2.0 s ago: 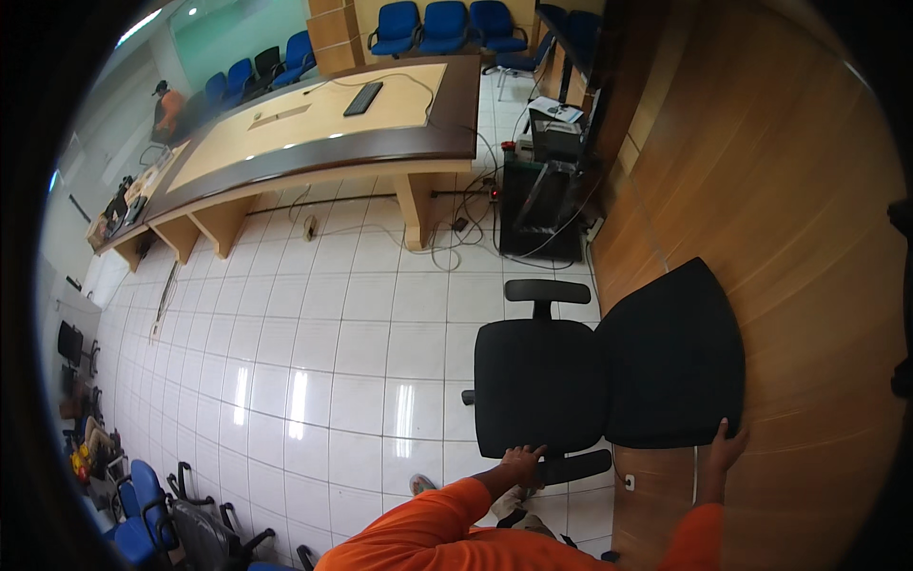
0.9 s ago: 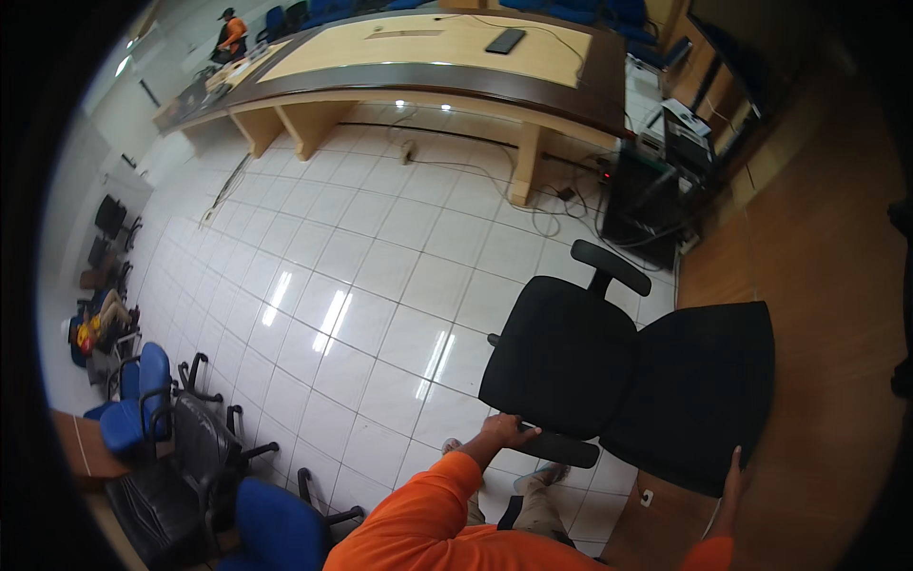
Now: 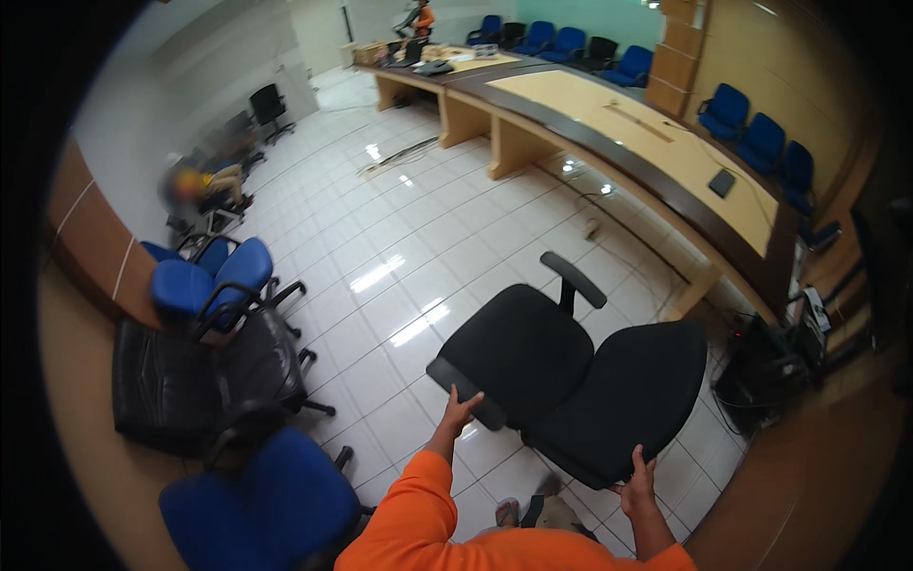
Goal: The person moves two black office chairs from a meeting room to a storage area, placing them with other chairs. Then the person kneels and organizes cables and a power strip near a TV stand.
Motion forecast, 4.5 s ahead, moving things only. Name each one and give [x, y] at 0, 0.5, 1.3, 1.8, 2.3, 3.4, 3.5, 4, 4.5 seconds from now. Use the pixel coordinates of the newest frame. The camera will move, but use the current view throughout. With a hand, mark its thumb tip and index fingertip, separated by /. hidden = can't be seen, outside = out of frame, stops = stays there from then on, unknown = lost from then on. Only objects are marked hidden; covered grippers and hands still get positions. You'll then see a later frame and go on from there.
black office chair with armrests: [571, 383] [471, 274] [367, 181] [333, 149] [307, 139] [292, 113] [292, 111] [296, 101] [301, 92]
left hand: [487, 396]/[455, 387] [461, 324]/[440, 343] [360, 202]/[353, 213] [316, 175]/[311, 183] [292, 154]/[288, 164] [276, 125]/[274, 133] [277, 122]/[274, 130] [280, 112]/[271, 122] [287, 101]/[278, 110]
right hand: [641, 446]/[652, 448] [538, 293]/[547, 268] [411, 167]/[416, 163] [357, 136]/[363, 136] [333, 123]/[337, 125] [310, 102]/[314, 105] [310, 100]/[313, 103] [309, 92]/[313, 94] [315, 85]/[318, 87]

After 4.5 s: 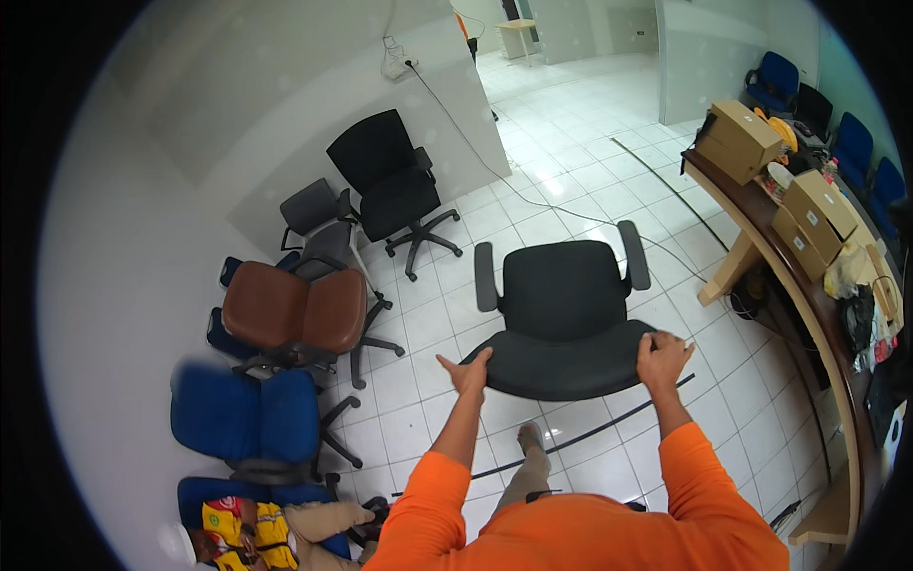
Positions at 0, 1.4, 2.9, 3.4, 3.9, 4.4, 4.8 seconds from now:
black office chair with armrests: [564, 325] [566, 153] [569, 97] [555, 81] [536, 76] [521, 75] [509, 68]
left hand: [488, 351]/[441, 362] [523, 180]/[521, 184] [551, 100]/[545, 111] [540, 87]/[534, 97] [528, 77]/[520, 92] [519, 75]/[512, 85] [501, 71]/[495, 83]
right hand: [649, 338]/[653, 337] [624, 181]/[628, 177] [625, 94]/[639, 98] [601, 78]/[606, 78] [579, 68]/[581, 68] [561, 62]/[562, 63] [541, 60]/[542, 60]

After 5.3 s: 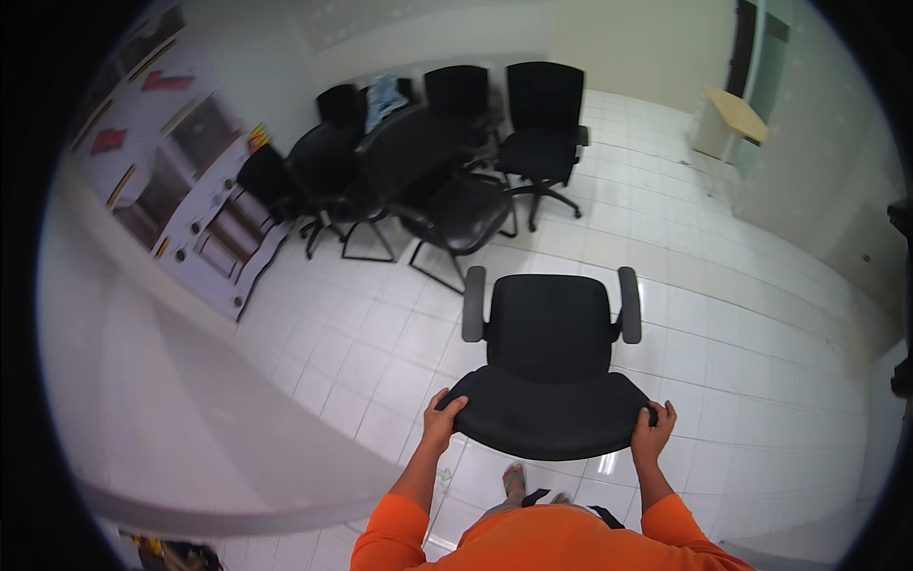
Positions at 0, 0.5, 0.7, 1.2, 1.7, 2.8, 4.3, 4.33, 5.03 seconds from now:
black office chair with armrests: [549, 371] [594, 306] [609, 280] [601, 227] [572, 204] [647, 226] [824, 337] [826, 342] [862, 397]
left hand: [464, 400]/[448, 390] [509, 318]/[496, 315] [526, 287]/[511, 286] [520, 204]/[506, 203] [520, 165]/[500, 151] [596, 188]/[585, 166] [784, 289]/[801, 283] [790, 293]/[806, 289] [841, 390]/[851, 404]
right hand: [644, 412]/[651, 405] [672, 352]/[677, 349] [678, 325]/[684, 323] [628, 269]/[645, 268] [545, 225]/[554, 227] [595, 251]/[617, 240] [804, 401]/[818, 395] [809, 407]/[822, 401] [769, 469]/[758, 485]

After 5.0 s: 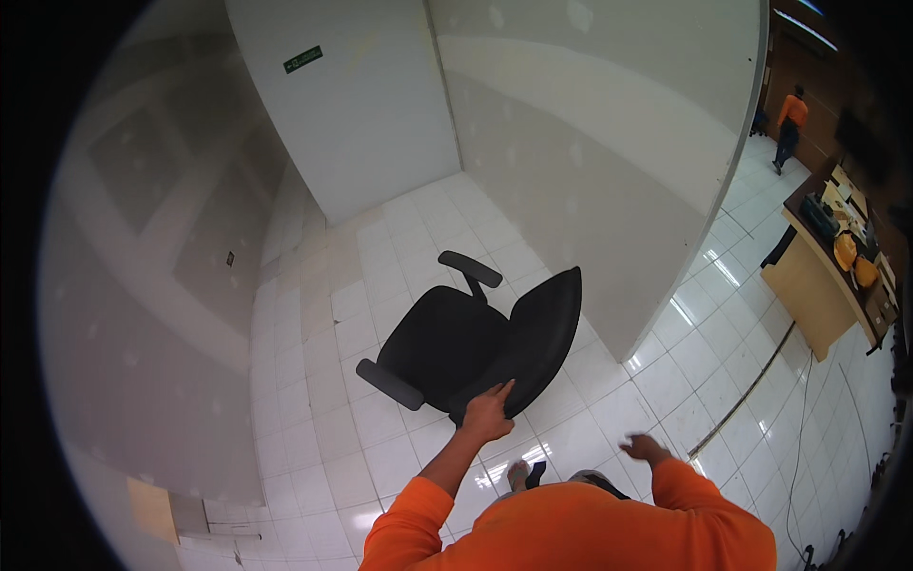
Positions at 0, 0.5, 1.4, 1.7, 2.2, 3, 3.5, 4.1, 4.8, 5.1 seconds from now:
black office chair with armrests: [485, 351] [508, 289] [545, 236] [542, 234] [576, 250] hidden hidden hidden hidden hidden
left hand: [506, 423]/[512, 381] [555, 327]/[544, 293] [599, 235]/[572, 215] [597, 230]/[570, 211] [605, 268]/[577, 268] [719, 336]/[703, 332] [782, 343]/[774, 336] [834, 395]/[827, 392] [855, 402]/[849, 398] [862, 396]/[855, 391]
right hand: [617, 448]/[628, 438] [641, 470]/[648, 469] [707, 438]/[709, 443] [706, 437]/[709, 443] [716, 437]/[716, 444] [752, 437]/[751, 440] [755, 464]/[746, 474] [833, 470]/[828, 475] [833, 481]/[828, 486] [856, 471]/[853, 475]

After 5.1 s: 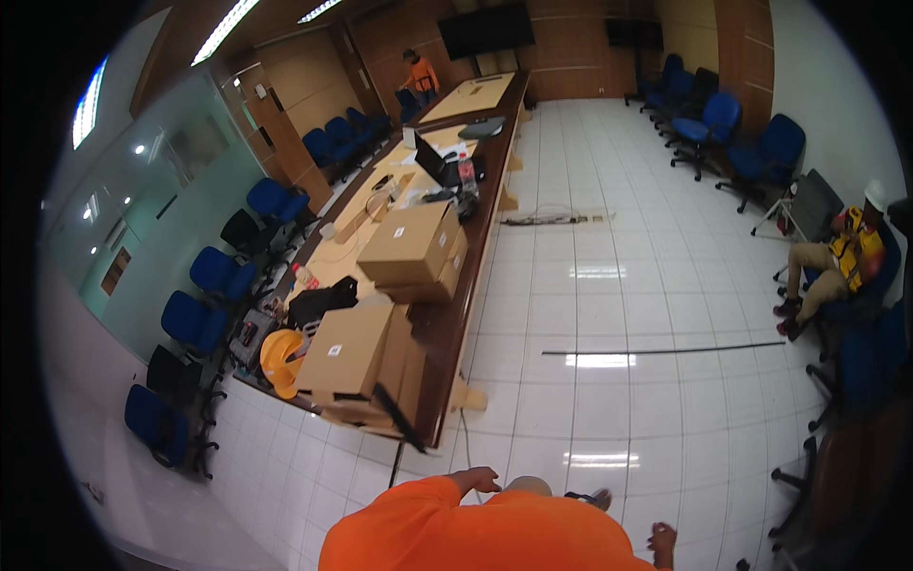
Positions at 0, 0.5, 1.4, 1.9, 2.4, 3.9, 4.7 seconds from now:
left hand: [505, 490]/[496, 477] [574, 420]/[563, 412] [614, 270]/[600, 275] [615, 230]/[602, 236] [609, 163]/[601, 167] [629, 41]/[631, 44] [633, 45]/[636, 45]
right hand: [652, 525]/[658, 523] [702, 397]/[705, 397] [705, 306]/[708, 313] [698, 211]/[701, 215] [685, 196]/[689, 203] [668, 150]/[671, 157] [663, 143]/[664, 150]

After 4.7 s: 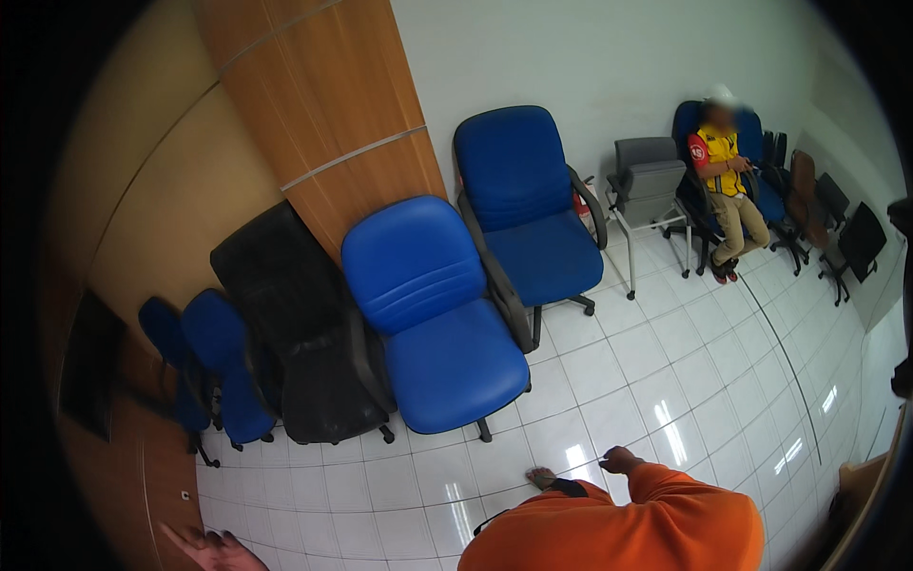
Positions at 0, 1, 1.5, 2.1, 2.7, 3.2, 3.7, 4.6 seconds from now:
left hand: outside/[186, 554] [448, 567]/[440, 559] outside outside outside [263, 559]/[276, 568] [230, 558]/[240, 568] [188, 531]/[193, 533]
right hand: [596, 467]/[604, 461] [582, 461]/[590, 456] [495, 433]/[498, 429] [182, 505]/[195, 517] [227, 425]/[230, 430] [181, 521]/[185, 522] [229, 483]/[233, 482] [177, 503]/[183, 501]

